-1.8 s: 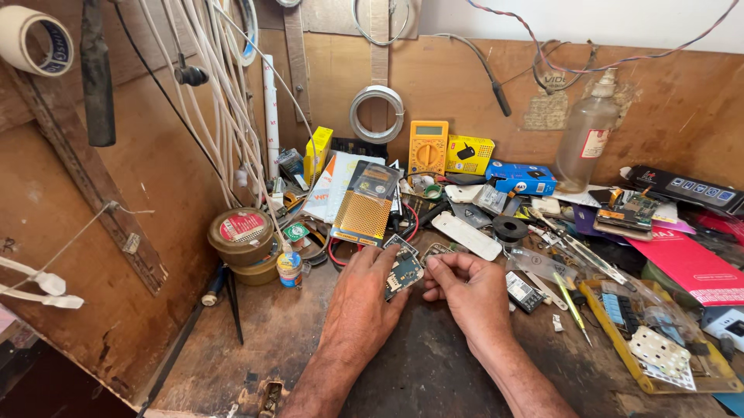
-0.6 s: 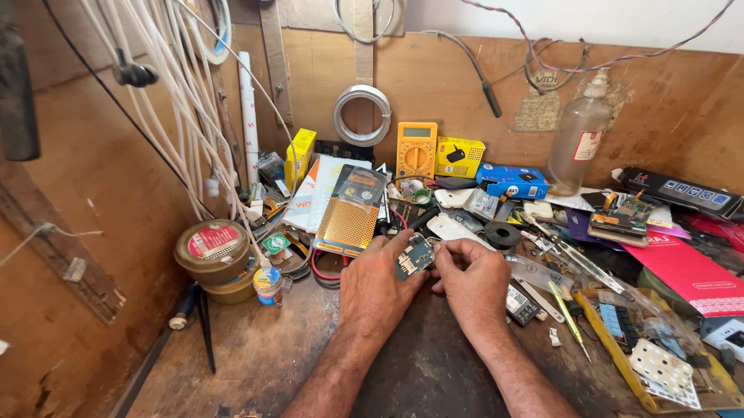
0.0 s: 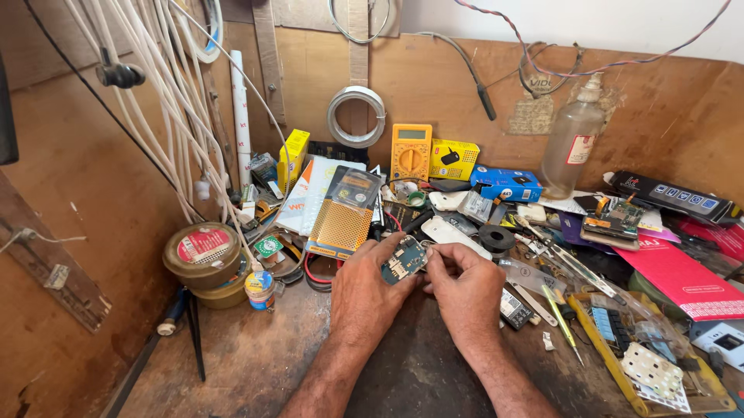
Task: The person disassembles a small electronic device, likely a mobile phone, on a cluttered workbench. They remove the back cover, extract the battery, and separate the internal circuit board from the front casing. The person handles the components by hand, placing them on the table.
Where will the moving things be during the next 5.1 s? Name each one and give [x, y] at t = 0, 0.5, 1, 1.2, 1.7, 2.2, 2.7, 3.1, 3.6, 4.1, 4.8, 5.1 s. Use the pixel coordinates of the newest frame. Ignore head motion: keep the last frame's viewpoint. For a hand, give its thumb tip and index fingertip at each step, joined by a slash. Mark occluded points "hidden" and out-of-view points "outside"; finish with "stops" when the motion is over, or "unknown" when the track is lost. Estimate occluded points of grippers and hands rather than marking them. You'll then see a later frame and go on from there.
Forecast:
teal phone circuit board: [405, 260] [401, 261] [402, 260] [402, 261] [405, 260] [404, 276] [402, 282] [398, 284] [397, 288] [398, 288] [396, 279] [399, 278]
white phone front casing: [402, 266] [399, 267] [400, 266] [400, 267] [403, 266] [401, 282] [401, 285] [397, 288] [396, 293] [397, 293] [395, 282] [399, 280]
left hand: [418, 279]/[399, 231] [411, 277]/[398, 232] [416, 279]/[400, 230] [415, 276]/[402, 230] [420, 280]/[403, 232] [413, 268]/[411, 249] [413, 267]/[412, 246] [411, 270]/[409, 241] [413, 274]/[412, 248] [412, 274]/[410, 247] [400, 258]/[395, 242] [399, 256]/[388, 238]
right hand: [430, 252]/[427, 250] [427, 253]/[422, 253] [434, 251]/[425, 252] [432, 250]/[423, 256] [421, 259]/[420, 255] [424, 259]/[425, 254] [426, 260]/[427, 258] [434, 251]/[425, 254] [432, 253]/[428, 262] [432, 253]/[428, 263] [422, 258]/[418, 260] [407, 271]/[409, 259]

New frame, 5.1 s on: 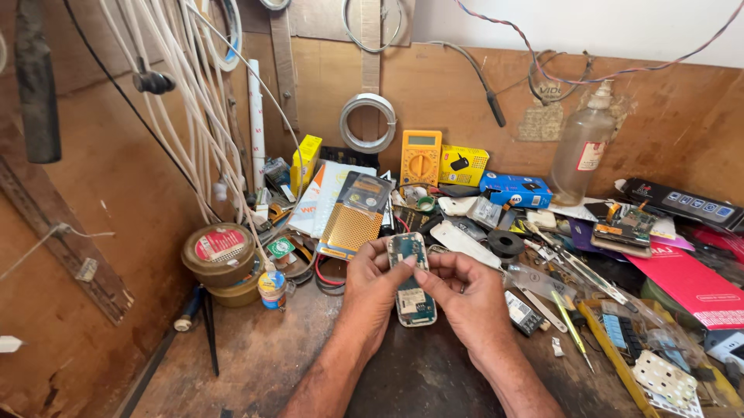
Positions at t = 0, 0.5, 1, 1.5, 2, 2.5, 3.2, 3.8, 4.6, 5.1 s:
teal phone circuit board: [410, 280] [414, 282] [417, 277] [419, 267] [414, 275] [417, 271] [425, 279] [423, 277] [430, 281] [411, 270]
white phone front casing: [410, 282] [415, 285] [416, 277] [420, 258] [414, 275] [416, 276] hidden hidden hidden hidden
beige phone rear housing: hidden hidden hidden hidden hidden hidden [440, 255] [442, 256] [446, 254] [463, 261]
left hand: [411, 258]/[400, 241] [412, 249]/[411, 243] [420, 255]/[417, 246] [422, 258]/[426, 251] [421, 252]/[417, 227] [433, 277]/[413, 240] [437, 296]/[417, 234] [429, 297]/[409, 230] [429, 299]/[423, 243] [418, 284]/[405, 238]
right hand: [419, 274]/[420, 262] [422, 276]/[424, 265] [427, 273]/[427, 258] [426, 273]/[430, 259] [426, 270]/[425, 258] [444, 261]/[439, 257] [441, 265]/[442, 270] [448, 262]/[443, 267] [447, 268]/[448, 275] [440, 287]/[444, 285]

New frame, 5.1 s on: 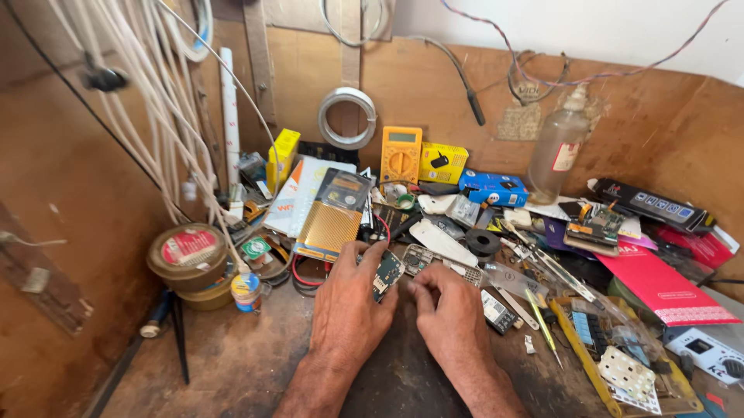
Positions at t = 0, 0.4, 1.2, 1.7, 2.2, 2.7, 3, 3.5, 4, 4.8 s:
teal phone circuit board: [387, 275] [391, 277] [368, 284] [388, 286] [364, 286] [355, 277] [359, 274] [362, 272] [370, 272] [372, 270]
white phone front casing: hidden [388, 282] [368, 290] [387, 290] [364, 290] [356, 280] [358, 278] [362, 276] [369, 277] [354, 277]
curved metal tweezers: hidden hidden hidden [506, 279] [525, 280] [430, 306] [427, 299] [416, 309] [421, 309] [450, 303]
left hand: [394, 290]/[380, 243] [397, 292]/[377, 232] [390, 280]/[365, 250] [379, 277]/[370, 259] [351, 257]/[348, 249] [348, 279]/[321, 238] [364, 290]/[327, 239] [360, 285]/[331, 240] [368, 283]/[331, 237] [361, 282]/[323, 231]
right hand: [416, 290]/[420, 289] [476, 275]/[476, 269] [505, 292]/[510, 290] [519, 297]/[528, 290] [538, 295]/[534, 281] [438, 314]/[440, 308] [424, 301]/[427, 286] [415, 312]/[416, 300] [415, 314]/[418, 297] [431, 296]/[435, 291]

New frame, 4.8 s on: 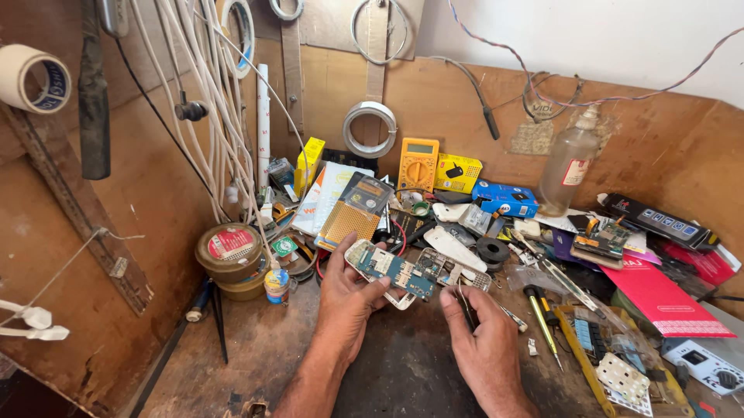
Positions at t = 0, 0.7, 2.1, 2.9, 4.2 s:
teal phone circuit board: [395, 272] [390, 270] [399, 289] [373, 291] [373, 291]
white phone front casing: [380, 276] [376, 278] [382, 314] [351, 355] [421, 310]
left hand: [387, 281]/[354, 235] [378, 277]/[349, 242] [384, 332]/[364, 291] [355, 377]/[324, 316] [421, 333]/[403, 297]
right hand: [448, 297]/[451, 293] [419, 322]/[434, 302] [427, 300]/[435, 302] [427, 297]/[439, 298] [464, 282]/[462, 275]

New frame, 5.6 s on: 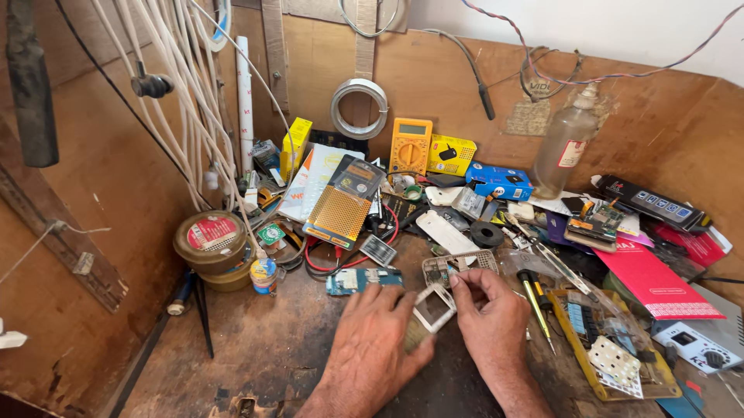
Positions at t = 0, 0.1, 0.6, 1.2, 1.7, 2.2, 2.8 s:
white phone front casing: [427, 316] [419, 305] [417, 310] [412, 314] [409, 313] [410, 314] [410, 302]
left hand: [427, 341]/[411, 296] [416, 329]/[397, 290] [414, 335]/[397, 290] [416, 339]/[396, 299] [413, 337]/[390, 304] [415, 338]/[391, 306] [416, 322]/[393, 296]
right hand: [455, 280]/[459, 279] [455, 278]/[458, 278] [454, 277]/[457, 272] [446, 295]/[448, 290] [442, 295]/[447, 290] [442, 296]/[447, 291] [444, 280]/[449, 275]

